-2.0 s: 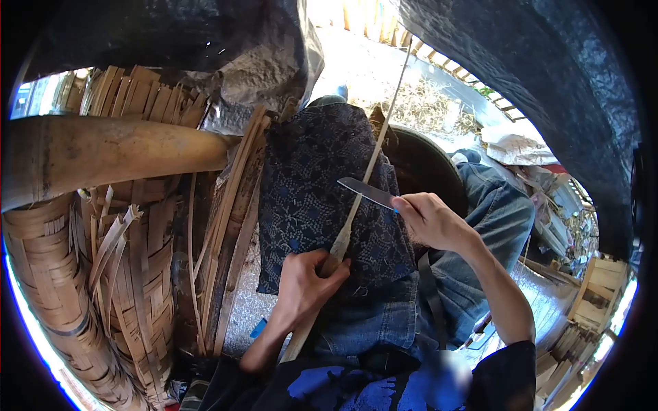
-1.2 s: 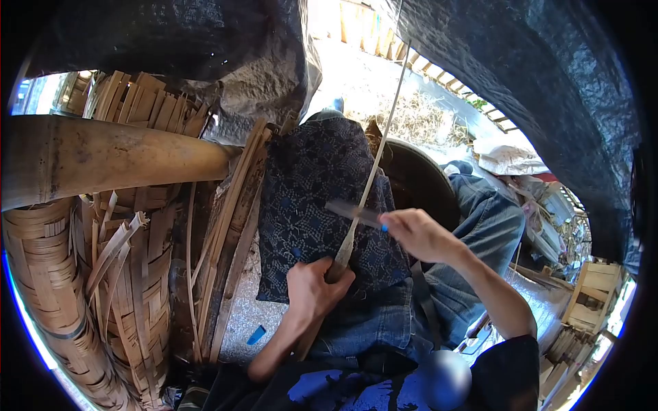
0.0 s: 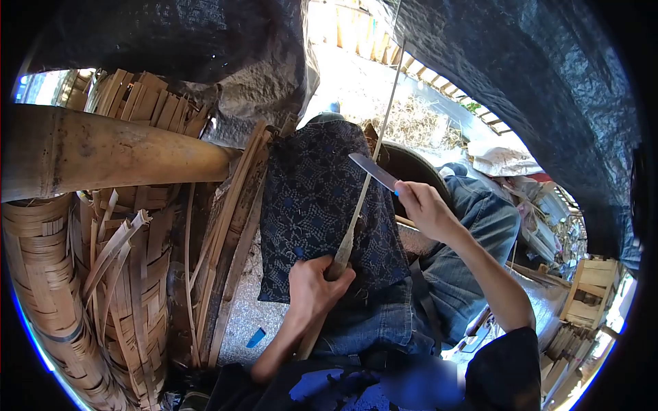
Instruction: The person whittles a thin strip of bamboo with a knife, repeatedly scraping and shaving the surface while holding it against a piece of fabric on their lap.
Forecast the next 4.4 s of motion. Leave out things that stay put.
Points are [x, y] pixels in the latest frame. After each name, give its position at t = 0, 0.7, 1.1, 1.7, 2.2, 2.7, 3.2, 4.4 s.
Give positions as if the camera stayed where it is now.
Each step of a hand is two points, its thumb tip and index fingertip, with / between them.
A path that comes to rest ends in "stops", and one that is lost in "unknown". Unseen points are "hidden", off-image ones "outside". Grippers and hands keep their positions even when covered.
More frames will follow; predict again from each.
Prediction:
knife with blue handle: [385, 179] [384, 182] [367, 222] [377, 195] [365, 239] [358, 239] [353, 232] [354, 174]
thin whittled bamboo strip: [360, 203] [359, 204] [357, 203] [358, 206] [356, 202] [344, 200] [345, 199] [334, 215]
left hand: [349, 270]/[332, 276] [347, 268]/[331, 278] [349, 268]/[334, 274] [348, 267]/[333, 274] [347, 266]/[335, 271] [343, 261]/[330, 279] [330, 258]/[319, 285] [310, 291]/[307, 326]
right hand: [397, 189]/[406, 210] [399, 187]/[406, 210] [384, 220]/[398, 239] [389, 203]/[394, 220] [381, 248]/[393, 239] [373, 252]/[386, 239] [366, 247]/[386, 242] [362, 184]/[380, 194]

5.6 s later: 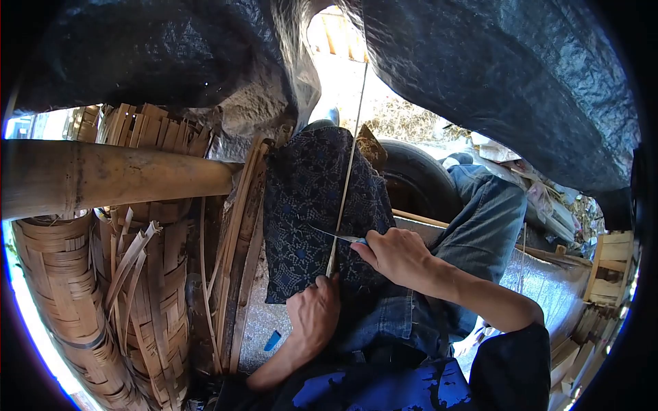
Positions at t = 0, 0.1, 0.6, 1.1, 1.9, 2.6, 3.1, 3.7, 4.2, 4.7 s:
knife with blue handle: [347, 238] [348, 239] [371, 139] [347, 200] [345, 152] [345, 161] [350, 124] [357, 147] [345, 164] [380, 96]
thin whittled bamboo strip: [341, 211] [342, 211] [345, 221] [329, 206] [318, 231] [320, 224] [322, 223] [325, 215] [324, 222] [334, 219]
left hand: [336, 278]/[324, 292] [336, 279]/[324, 292] [335, 290]/[322, 306] [309, 262]/[311, 297] [289, 314]/[295, 348] [281, 315]/[285, 347] [281, 338]/[278, 361] [304, 322]/[301, 342] [308, 326]/[302, 345] [309, 330]/[301, 349]
right hand: [355, 247]/[381, 251] [355, 247]/[379, 252] [375, 149]/[388, 163] [357, 208]/[375, 215] [354, 159]/[376, 169] [357, 167]/[374, 177] [354, 128]/[366, 139] [369, 156]/[381, 168] [355, 173]/[379, 180] [380, 96]/[387, 118]

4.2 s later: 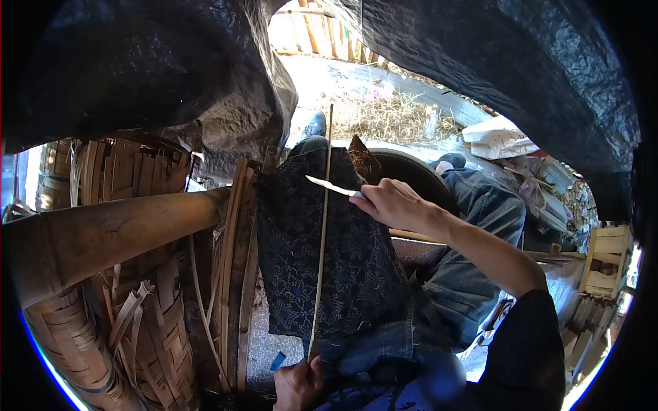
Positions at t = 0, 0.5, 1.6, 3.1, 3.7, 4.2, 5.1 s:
knife with blue handle: [340, 190] [373, 104] [350, 290] [353, 281] [349, 242] [356, 202] [350, 143]
thin whittled bamboo strip: [322, 252] [332, 248] [331, 254] [341, 247] [337, 251] [340, 251] [335, 248]
left hand: [316, 358]/[312, 375] [318, 362]/[312, 378] [314, 336]/[329, 344] [328, 325]/[333, 329] [328, 323]/[334, 326] [327, 323]/[332, 328] [323, 343]/[326, 344]
right hand: [352, 200]/[378, 204] [372, 105]/[381, 129] [363, 302]/[386, 293] [365, 292]/[388, 291] [361, 251]/[389, 259] [367, 212]/[389, 224] [358, 137]/[369, 155]

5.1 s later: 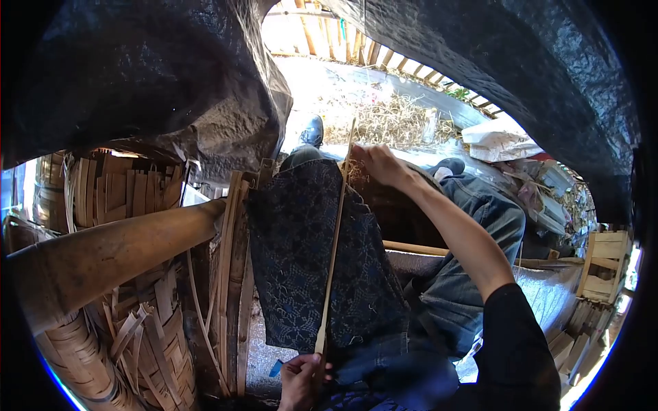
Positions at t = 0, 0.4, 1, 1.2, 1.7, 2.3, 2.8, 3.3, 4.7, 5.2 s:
knife with blue handle: [347, 152] [378, 177] [341, 252] [345, 264] [356, 208] [361, 219] [378, 97] [402, 123] [383, 135] [388, 154]
thin whittled bamboo strip: [332, 262] [327, 260] [318, 258] [324, 259] [328, 274] [331, 263] [320, 257] [318, 256] [325, 263] [325, 263]
left hand: [321, 356]/[324, 357] [317, 345]/[322, 348] [316, 345]/[319, 346] [320, 345]/[321, 346] [323, 350]/[323, 349] [321, 347]/[322, 347] [317, 348]/[312, 346] [297, 339]/[315, 358] [295, 349]/[310, 368] [296, 347]/[311, 367]
right hand: [356, 147]/[367, 164] [380, 176]/[388, 193] [352, 253]/[367, 234] [362, 274]/[382, 260] [370, 221]/[385, 216] [371, 231]/[394, 228] [387, 107]/[379, 134] [418, 133]/[410, 157] [393, 129]/[408, 149] [397, 137]/[414, 157]

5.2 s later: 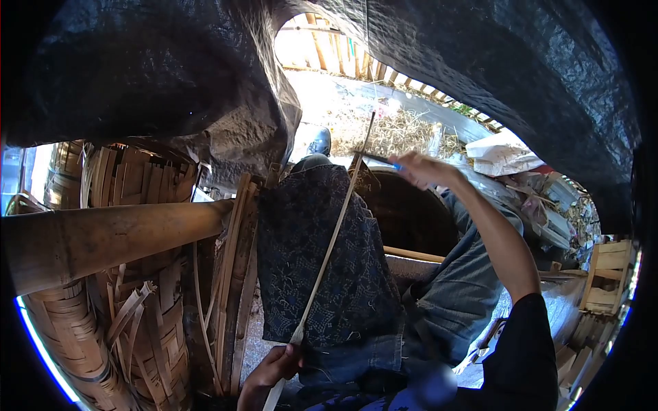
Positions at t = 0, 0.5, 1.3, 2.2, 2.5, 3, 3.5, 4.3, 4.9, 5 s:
knife with blue handle: [387, 161] [360, 186] [357, 202] [357, 215] [343, 249] [355, 218] [352, 198] [346, 227] [335, 283] [345, 241]
left hand: [291, 342]/[303, 364] [296, 336]/[309, 357] [298, 335]/[309, 356] [302, 334]/[312, 355] [301, 333]/[311, 354] [303, 333]/[312, 354] stops
right hand: [395, 146]/[412, 165] [372, 178]/[389, 199] [368, 201]/[382, 214] [368, 217]/[386, 228] [356, 241]/[366, 249] [368, 221]/[384, 232] [366, 201]/[381, 221] [358, 239]/[369, 248] [350, 278]/[365, 281] [358, 245]/[371, 257]

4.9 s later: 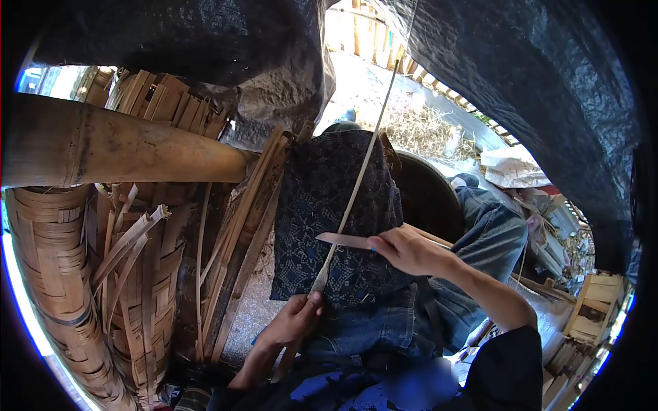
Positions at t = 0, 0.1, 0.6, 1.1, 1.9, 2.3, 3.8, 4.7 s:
knife with blue handle: [357, 242] [373, 202] [364, 220] [358, 252] [366, 217] [352, 233] [368, 199] [366, 145]
thin whittled bamboo strip: [342, 224] [343, 225] [339, 230] [339, 228] [348, 209] [336, 209] [345, 207] [340, 208]
left hand: [319, 293]/[320, 316] [320, 293]/[320, 314] [321, 293]/[319, 314] [322, 294]/[323, 317] [331, 271]/[336, 292] [312, 265]/[315, 289] [312, 291]/[314, 312] [302, 305]/[304, 327]
right hand: [374, 238]/[385, 247] [387, 206]/[394, 223] [377, 225]/[387, 235] [374, 251]/[382, 259] [379, 236]/[400, 228] [364, 247]/[382, 238] [379, 209]/[397, 205] [374, 157]/[389, 161]

